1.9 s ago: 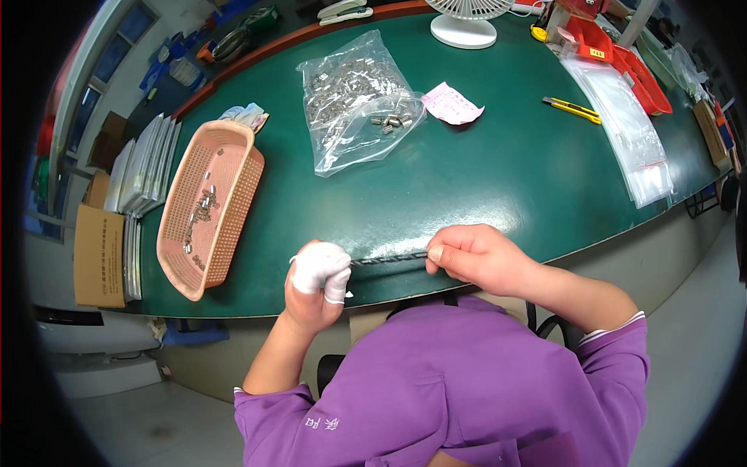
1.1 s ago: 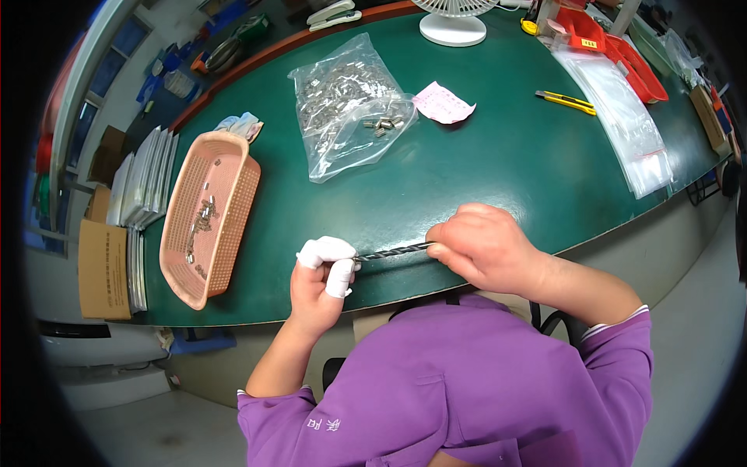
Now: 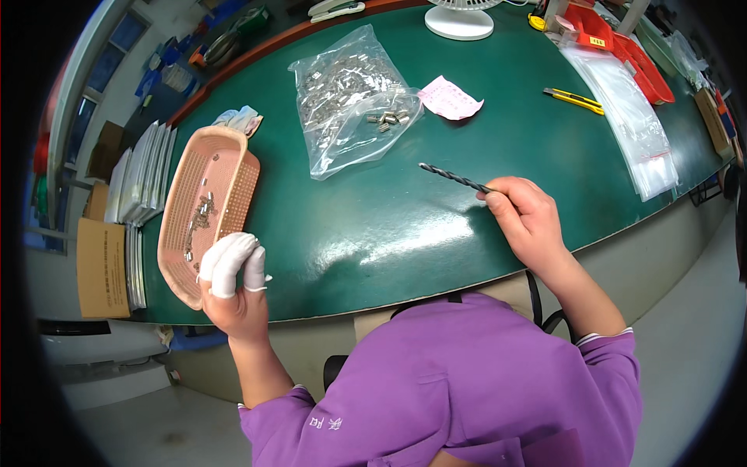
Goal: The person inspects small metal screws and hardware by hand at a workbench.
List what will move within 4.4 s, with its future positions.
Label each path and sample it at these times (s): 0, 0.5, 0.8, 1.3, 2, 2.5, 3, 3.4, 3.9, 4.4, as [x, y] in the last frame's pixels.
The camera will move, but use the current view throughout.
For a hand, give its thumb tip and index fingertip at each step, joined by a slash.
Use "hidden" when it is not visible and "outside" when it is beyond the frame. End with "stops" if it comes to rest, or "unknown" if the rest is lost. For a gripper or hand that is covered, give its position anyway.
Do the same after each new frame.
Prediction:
black twist drill bit: [462, 181] [468, 185] [470, 185] [471, 183] [385, 250] [394, 260] [392, 258] [395, 262] [397, 254] [416, 202]
small silver metal sleeve: hidden [291, 252] [301, 248] [307, 249] [334, 260] [340, 274] [340, 265] [343, 266] [346, 268] [327, 253]
left hand: [267, 247]/[258, 239] [282, 257]/[285, 233] [288, 254]/[298, 226] [290, 250]/[305, 229] [315, 258]/[326, 255] [340, 277]/[329, 275] [331, 262]/[327, 256] [349, 286]/[337, 283] [344, 275]/[333, 267] [327, 258]/[322, 241]
right hand: [486, 199]/[484, 199] [494, 194]/[491, 193] [497, 194]/[492, 193] [497, 195]/[494, 194] [436, 248]/[420, 237] [428, 248]/[434, 261] [432, 257]/[429, 243] [427, 242]/[439, 255] [427, 252]/[432, 243] [445, 205]/[449, 220]

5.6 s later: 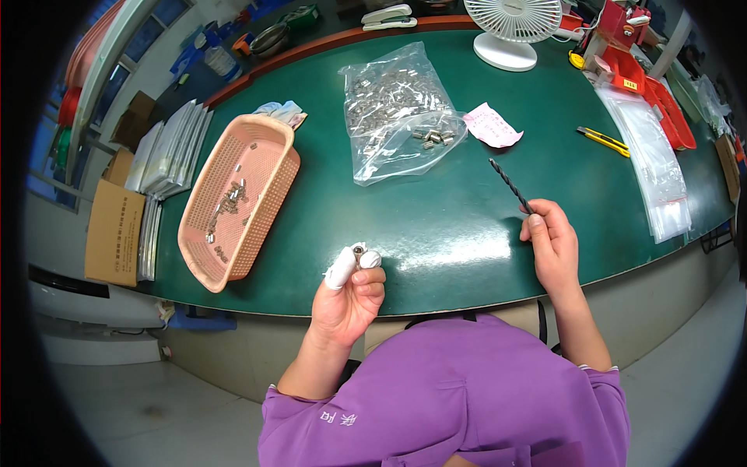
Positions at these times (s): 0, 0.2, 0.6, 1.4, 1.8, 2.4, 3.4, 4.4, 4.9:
black twist drill bit: [516, 191] [516, 192] [513, 193] [509, 189] [512, 194] [514, 193] [461, 258] [454, 271] [448, 269]
small silver metal sleeve: hidden hidden hidden hidden [397, 230] [396, 253] [404, 261] [399, 267] [377, 257]
left hand: [339, 250]/[360, 249] [337, 251]/[357, 251] [205, 208]/[197, 204] [421, 151]/[418, 139] [399, 239]/[402, 217] [391, 260]/[397, 242] [391, 259]/[402, 252] [391, 267]/[395, 259] [397, 271]/[404, 265]
right hand: [534, 216]/[527, 210] [533, 216]/[527, 210] [532, 219]/[527, 210] [530, 215]/[525, 208] [532, 220]/[527, 212] [533, 219]/[528, 210] [503, 260]/[498, 248] [485, 275]/[487, 266] [471, 269]/[471, 292]

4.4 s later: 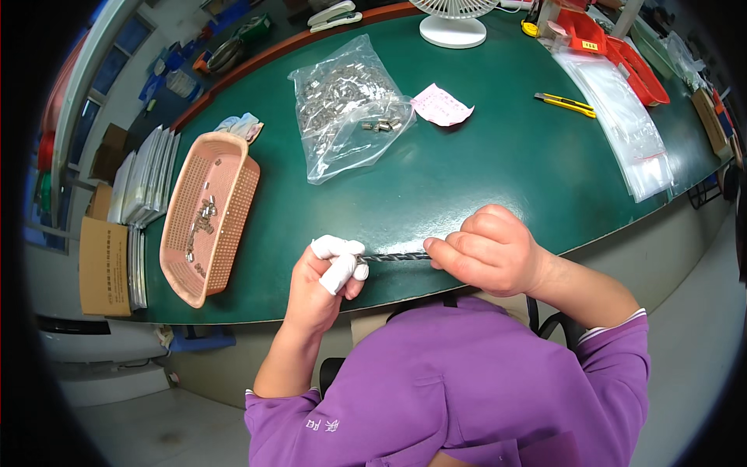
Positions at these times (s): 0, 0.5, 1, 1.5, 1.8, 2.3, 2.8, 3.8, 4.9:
black twist drill bit: [409, 257] [408, 256] [407, 257] [452, 192] [457, 193] [456, 198] [392, 251] [392, 249] [479, 166]
small silver metal sleeve: [358, 259] [336, 253] [316, 246] [296, 240] [302, 248] [307, 248] [342, 259] hidden [297, 258]
left hand: [351, 260]/[353, 252] [356, 264]/[359, 257] [354, 268]/[357, 264] [287, 241]/[292, 227] [288, 250]/[303, 236] [296, 248]/[311, 239] [322, 253]/[334, 247] [341, 263]/[339, 259] [282, 259]/[296, 247]
right hand: [443, 257]/[443, 247] [431, 252]/[436, 276] [432, 249]/[441, 268] [475, 204]/[470, 218] [481, 204]/[477, 211] [481, 210]/[479, 209] [437, 251]/[430, 240] [417, 246]/[424, 245] [500, 190]/[490, 184]

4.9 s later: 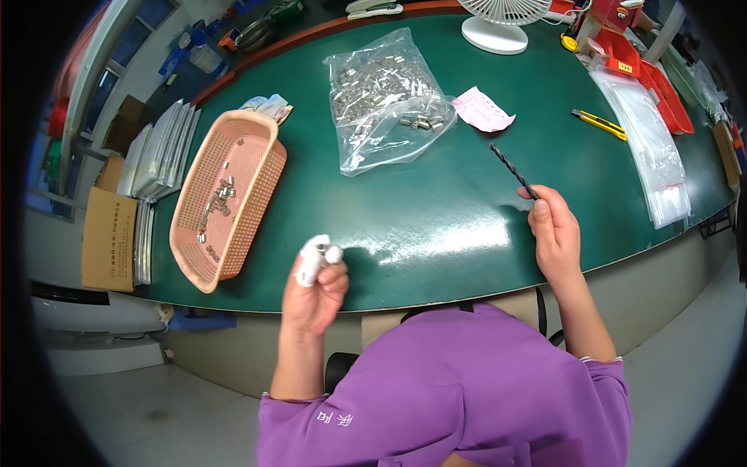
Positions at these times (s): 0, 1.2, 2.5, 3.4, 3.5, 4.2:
black twist drill bit: [517, 175] [511, 183] [512, 185] [500, 205] [496, 212] [464, 236]
small silver metal sleeve: [322, 249] [345, 253] [365, 258] [366, 257] [366, 256] [363, 262]
left hand: [306, 249]/[322, 238] [335, 248]/[349, 240] [366, 269]/[357, 248] [363, 267]/[360, 251] [364, 267]/[360, 252] [358, 264]/[362, 250]
right hand: [536, 202]/[526, 195] [534, 204]/[527, 198] [533, 206]/[528, 197] [525, 217]/[525, 204] [522, 221]/[523, 207] [492, 240]/[494, 229]

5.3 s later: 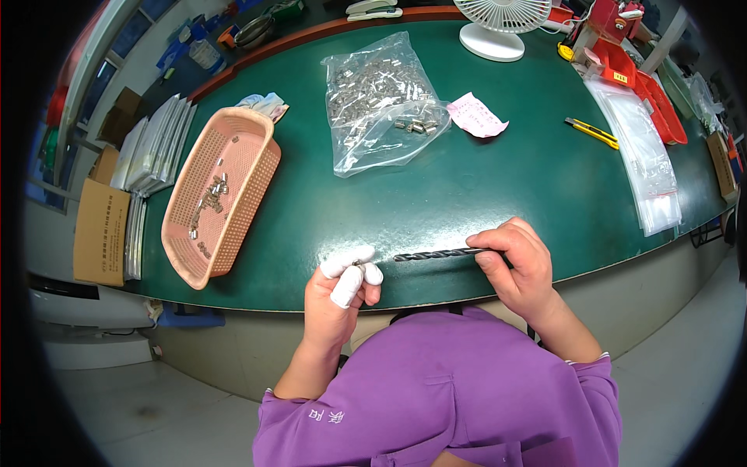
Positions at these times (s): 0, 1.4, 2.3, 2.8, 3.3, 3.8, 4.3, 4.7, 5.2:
black twist drill bit: [447, 253] [475, 224] [428, 270] [430, 269] [484, 189] [503, 170] [502, 174] [491, 187] [493, 194]
small silver metal sleeve: [360, 267] [297, 259] [374, 276] [376, 275] hidden hidden hidden hidden hidden
left hand: [356, 268]/[367, 250] [293, 262]/[293, 244] [367, 283]/[362, 274] [370, 283]/[366, 274] [196, 219]/[190, 210] [393, 150]/[398, 140] [401, 139]/[400, 128] [380, 255]/[382, 235] [362, 252]/[384, 243]
right hand: [477, 255]/[478, 243] [504, 229]/[505, 219] [458, 276]/[463, 266] [455, 269]/[464, 262] [510, 203]/[510, 221] [530, 191]/[529, 189] [527, 195]/[528, 190] [520, 201]/[518, 188] [517, 204]/[514, 191]

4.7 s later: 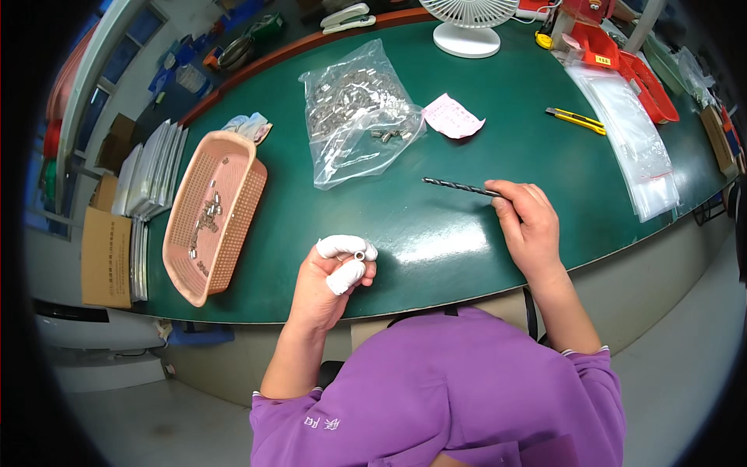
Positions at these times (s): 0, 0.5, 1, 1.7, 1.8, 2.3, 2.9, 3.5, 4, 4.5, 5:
black twist drill bit: [467, 188] [470, 194] [422, 265] [417, 263] [414, 264] [415, 268] [412, 270] [415, 255] [405, 270] [408, 270] [411, 268]
small silver metal sleeve: [360, 256] [354, 262] [368, 272] [364, 274] [363, 273] hidden hidden [338, 264] [356, 275] [360, 278] [364, 279]
left hand: [360, 264]/[360, 245] [343, 262]/[364, 252] [357, 276]/[364, 259] [361, 283]/[355, 270] [359, 282]/[352, 269] [361, 278]/[355, 269] [360, 280]/[360, 274] [324, 266]/[336, 257] [340, 274]/[349, 266] [356, 286]/[349, 271] [360, 286]/[356, 278]
right hand: [498, 199]/[495, 186] [496, 203]/[491, 190] [465, 262]/[458, 254] [451, 264]/[457, 264] [450, 266]/[454, 265] [446, 269]/[459, 275] [441, 264]/[449, 275] [452, 255]/[451, 246] [450, 272]/[437, 260] [447, 272]/[446, 262] [442, 267]/[443, 259]

